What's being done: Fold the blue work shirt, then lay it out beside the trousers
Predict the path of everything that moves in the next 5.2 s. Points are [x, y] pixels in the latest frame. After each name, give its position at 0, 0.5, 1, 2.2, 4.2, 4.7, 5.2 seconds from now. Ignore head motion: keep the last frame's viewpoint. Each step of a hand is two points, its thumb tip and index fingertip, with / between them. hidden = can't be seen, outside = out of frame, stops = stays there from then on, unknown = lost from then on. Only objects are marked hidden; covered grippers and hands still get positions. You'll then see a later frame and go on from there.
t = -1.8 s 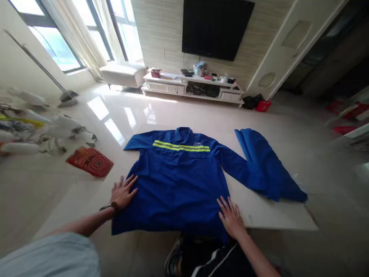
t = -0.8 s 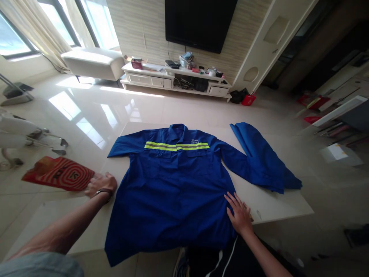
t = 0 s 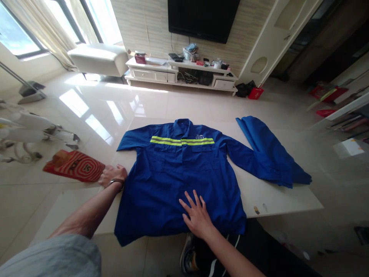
blue work shirt with reflective stripe: [180, 178] [180, 178] [180, 178] [180, 178] hidden [175, 173] [175, 181]
right hand: [184, 216]/[178, 201] [192, 151]/[190, 144] [184, 140]/[182, 135] [202, 164]/[195, 156] unknown

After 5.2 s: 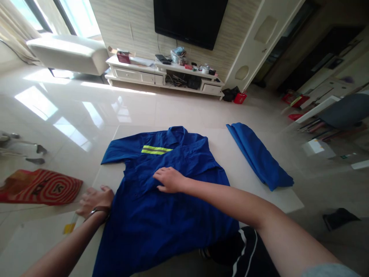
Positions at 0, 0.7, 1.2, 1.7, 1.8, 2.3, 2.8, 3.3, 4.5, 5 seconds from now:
blue work shirt with reflective stripe: [170, 196] [175, 193] [175, 193] [176, 189] [176, 190] [173, 192] [176, 190] [178, 189] [172, 193] hidden
right hand: [157, 189]/[153, 181] [207, 188]/[200, 179] [210, 198]/[202, 188] stops

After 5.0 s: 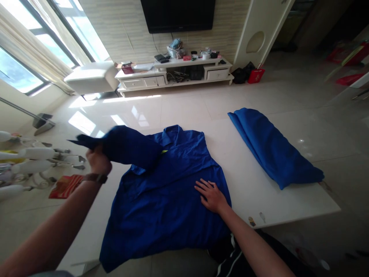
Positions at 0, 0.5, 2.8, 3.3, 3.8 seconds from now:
blue work shirt with reflective stripe: hidden hidden [166, 197] [175, 209] [172, 208]
right hand: [202, 197]/[194, 187] [203, 197]/[194, 187] [218, 249]/[217, 209] outside [260, 183]/[241, 180]

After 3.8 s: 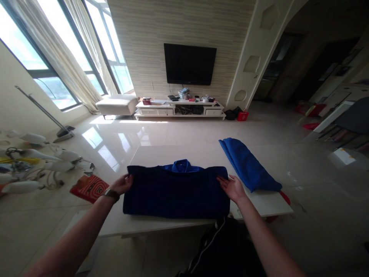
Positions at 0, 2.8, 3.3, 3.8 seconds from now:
blue work shirt with reflective stripe: [176, 192] [256, 164] [252, 164] [247, 166]
left hand: [131, 173]/[134, 168] [190, 164]/[188, 162] unknown
right hand: [228, 173]/[219, 173] [262, 181]/[261, 182] [243, 180]/[248, 173] [240, 179]/[238, 176]

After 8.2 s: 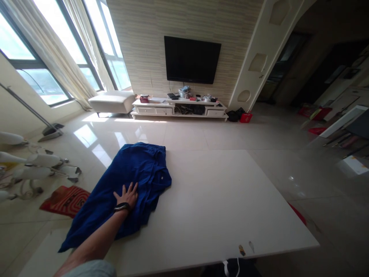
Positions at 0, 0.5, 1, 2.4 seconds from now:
blue work shirt with reflective stripe: [126, 187] [126, 187] [125, 182] outside
left hand: [137, 193]/[137, 184] [134, 200]/[133, 191] [143, 199]/[141, 194] [213, 272]/[207, 254]

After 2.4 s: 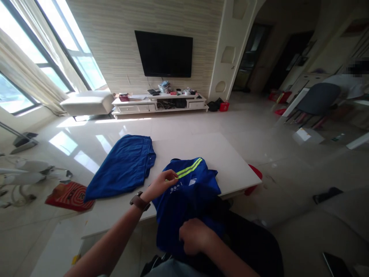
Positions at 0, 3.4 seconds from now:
blue work shirt with reflective stripe: [186, 199] [186, 173]
left hand: [181, 181]/[180, 180] [156, 208]/[155, 195]
right hand: [187, 245]/[183, 243] [229, 203]/[220, 190]

